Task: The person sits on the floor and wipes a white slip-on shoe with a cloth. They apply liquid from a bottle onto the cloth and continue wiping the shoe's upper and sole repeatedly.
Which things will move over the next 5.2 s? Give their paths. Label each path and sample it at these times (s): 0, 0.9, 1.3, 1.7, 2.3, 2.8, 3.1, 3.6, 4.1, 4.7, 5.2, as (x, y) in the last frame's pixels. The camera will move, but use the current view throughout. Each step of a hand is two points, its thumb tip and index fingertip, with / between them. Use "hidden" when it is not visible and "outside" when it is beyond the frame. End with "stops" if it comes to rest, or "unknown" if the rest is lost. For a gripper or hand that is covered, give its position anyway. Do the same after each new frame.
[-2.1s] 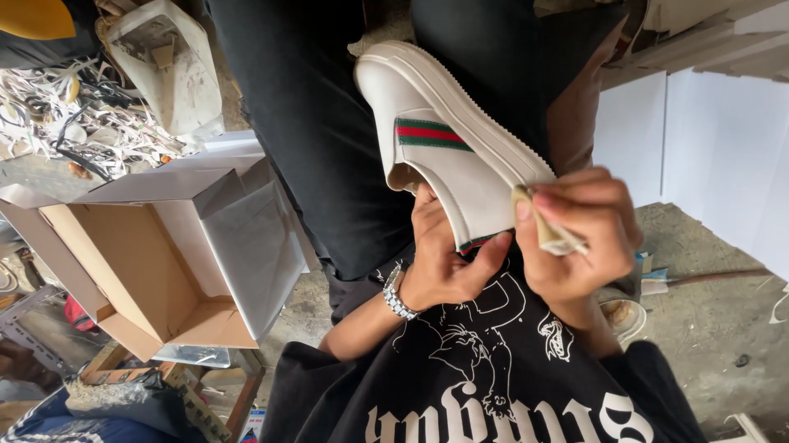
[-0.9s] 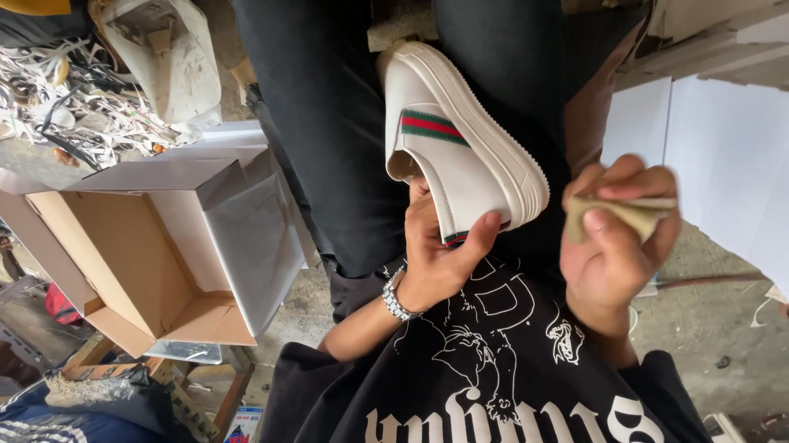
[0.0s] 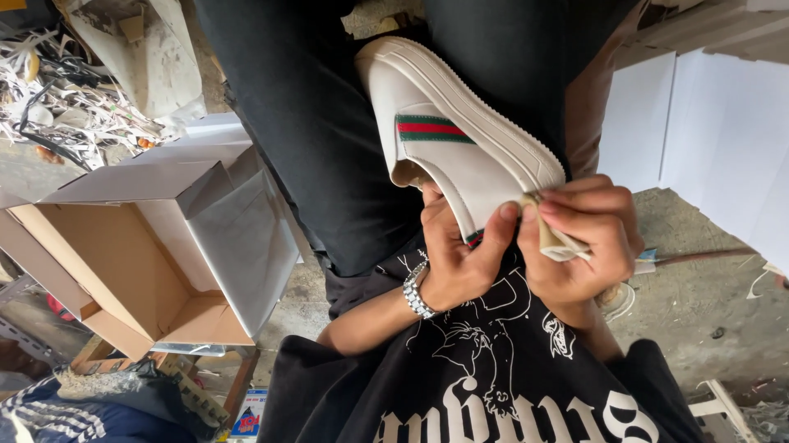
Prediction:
white slip-on shoe with green-red stripe: (454, 135) (453, 131) (452, 133) (454, 132) (447, 130) (449, 134) (444, 133) (433, 146) stops
folded beige cloth: (552, 231) (554, 235) (623, 217) (569, 231) (598, 223) (578, 177) (597, 194) (569, 213) (564, 217) stops
left hand: (507, 211)/(498, 226) (508, 204)/(494, 222) (501, 209)/(474, 244) (509, 205)/(490, 234) (490, 212)/(457, 244) (502, 212)/(484, 240) (484, 217)/(454, 248) (478, 232)/(418, 256) (467, 235)/(411, 254) (466, 231)/(415, 247) (454, 235)/(409, 252)
right hand: (525, 201)/(537, 210) (529, 199)/(536, 204) (584, 210)/(610, 201) (529, 202)/(555, 206) (556, 208)/(582, 202) (549, 158)/(566, 165) (569, 186)/(586, 178) (547, 204)/(556, 199) (537, 206)/(552, 194) (531, 213)/(547, 201) (530, 210)/(548, 194)

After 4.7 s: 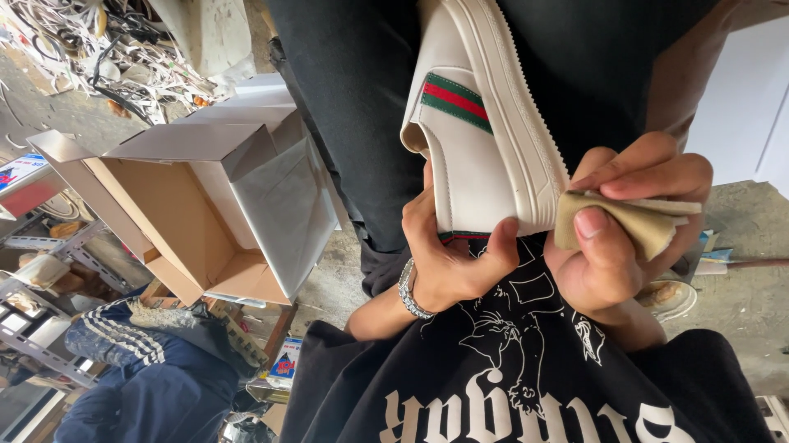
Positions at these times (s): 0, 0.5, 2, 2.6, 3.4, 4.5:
white slip-on shoe with green-red stripe: (481, 117) (479, 119) (497, 116) (498, 117) (468, 150) (467, 156)
folded beige cloth: (629, 221) (628, 222) (587, 220) (577, 246) (471, 163) hidden
left hand: (511, 224)/(452, 235) (497, 227)/(445, 241) (531, 224)/(509, 234) (525, 226)/(503, 235) (473, 274)/(446, 261) (463, 276)/(421, 266)
right hand: (593, 210)/(614, 197) (592, 207)/(616, 189) (560, 178)/(578, 183) (549, 208)/(574, 213) (438, 192)/(438, 190) (454, 198)/(441, 201)

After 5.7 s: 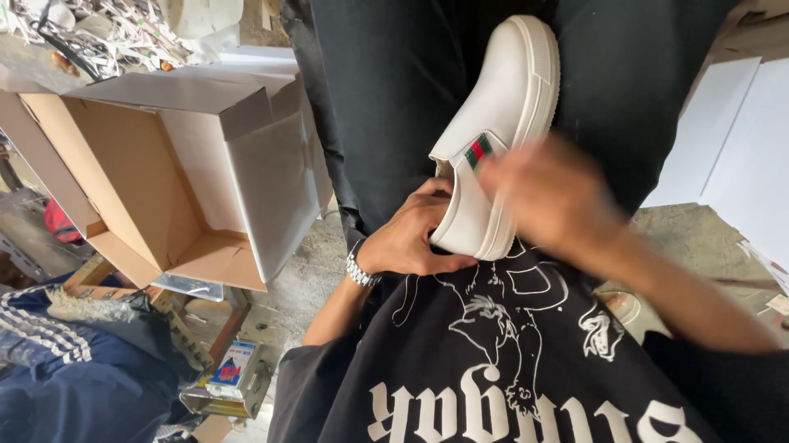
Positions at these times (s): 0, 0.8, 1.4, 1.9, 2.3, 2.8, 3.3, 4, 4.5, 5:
white slip-on shoe with green-red stripe: (496, 135) (493, 137) (493, 134) (492, 132) (496, 130) (507, 119) (520, 124) (513, 127) (518, 130) (514, 125)
folded beige cloth: hidden (509, 152) (511, 167) (506, 191) (488, 202) (541, 190) (732, 10) (583, 124) (630, 104) (600, 117)
left hand: (476, 264)/(457, 239) (470, 186)/(467, 190) (474, 207)/(478, 153) (475, 204)/(484, 163) (479, 212)/(482, 170) (469, 229)/(444, 232) (511, 224)/(492, 237) (505, 221)/(500, 245) (505, 220)/(504, 243) (526, 209)/(513, 218)
right hand: (499, 198)/(489, 186) (500, 161)/(475, 154) (492, 158)/(494, 152) (495, 178)/(490, 173) (488, 166)/(479, 168) (540, 180)/(547, 163) (674, 13)/(702, 0) (570, 89)/(571, 80) (602, 81)/(617, 68) (575, 80)/(585, 80)

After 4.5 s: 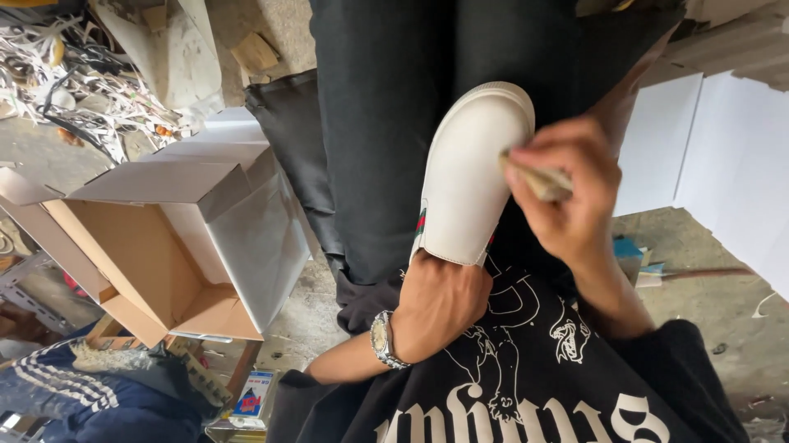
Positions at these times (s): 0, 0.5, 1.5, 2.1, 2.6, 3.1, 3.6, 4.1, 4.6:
white slip-on shoe with green-red stripe: (469, 182) (462, 181) (467, 174) (459, 174) (337, 63) outside outside stops
white slip-on shoe with green-red stripe: hidden hidden hidden hidden hidden outside outside outside (354, 156)
folded beige cloth: (539, 178) (515, 191) (560, 50) (541, 117) (534, 98) (539, 91) (528, 84) (532, 76) (540, 106)
left hand: (462, 267)/(461, 290) (475, 261)/(464, 269) (473, 260)/(459, 285) (469, 261)/(445, 285) (385, 179)/(349, 192) outside outside outside (206, 144)/(204, 103)
right hand: (513, 160)/(524, 148) (490, 162)/(500, 159) (534, 47)/(553, 45) (495, 108)/(511, 102) (500, 90)/(514, 78) (516, 85)/(521, 82) (507, 78)/(511, 72) (506, 68)/(515, 59) (529, 109)/(532, 87)

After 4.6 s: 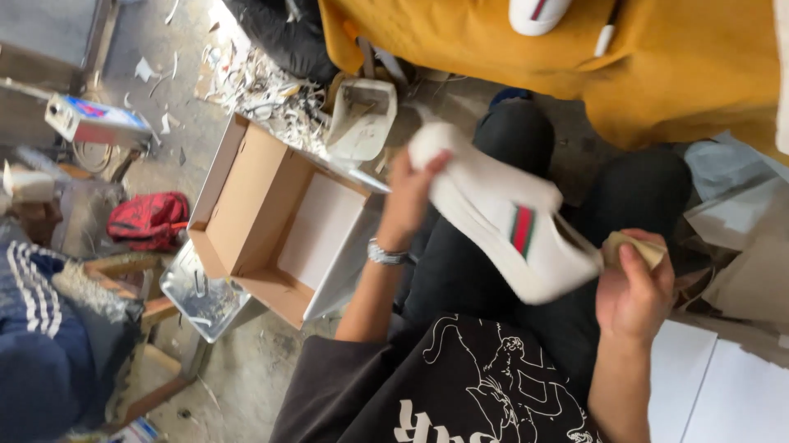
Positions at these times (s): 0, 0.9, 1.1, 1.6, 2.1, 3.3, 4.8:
white slip-on shoe with green-red stripe: (505, 219) (552, 283) (545, 272) (537, 274) (527, 309) (486, 316) (520, 325)
folded beige cloth: (632, 251) (627, 270) (626, 275) (559, 317) (570, 302) (545, 311) (588, 338)
left hand: (442, 163)/(445, 149) (522, 241)/(528, 187) (535, 239)/(524, 195) (533, 246)/(532, 213) (526, 264)/(544, 264) (484, 272)/(526, 259) (488, 296)/(559, 295)
right hand: (626, 249)/(630, 240) (601, 284)/(592, 302) (626, 279)/(625, 276) (541, 305)/(548, 294) (565, 297)/(559, 283) (538, 294)/(538, 287) (559, 321)/(572, 313)

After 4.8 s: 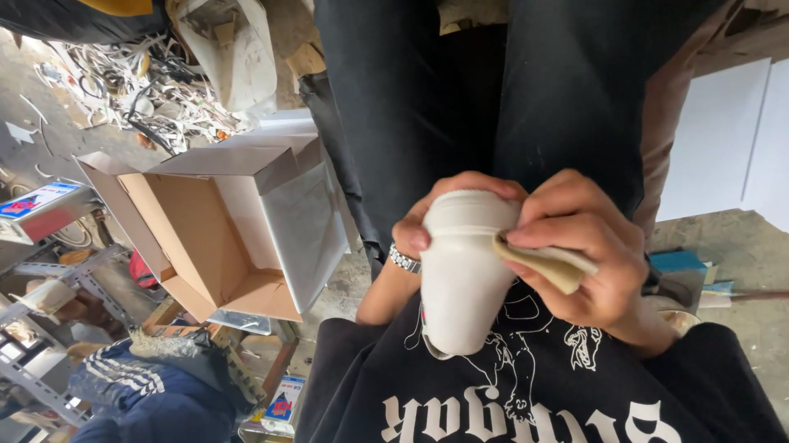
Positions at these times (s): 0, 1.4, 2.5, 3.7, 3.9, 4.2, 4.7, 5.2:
white slip-on shoe with green-red stripe: (466, 268) (473, 222) (481, 159) (485, 129) (455, 134) (475, 138) (469, 131) (505, 145)
folded beige cloth: (546, 262) (531, 194) (485, 201) (545, 197) (574, 218) (495, 176) (508, 203) (618, 105)
left hand: (423, 244)/(507, 194) (461, 166)/(489, 100) (449, 76)/(464, 43) (409, 69)/(492, 64) (402, 91)/(468, 89) (393, 118)/(448, 119) (377, 132)/(431, 135) (377, 142)/(430, 148)
right hand: (502, 255)/(516, 237) (502, 179)/(500, 157) (487, 178)/(472, 173) (533, 200)/(537, 178) (532, 217)/(552, 192) (466, 187)/(461, 178) (506, 165)/(490, 170) (580, 145)/(564, 141)

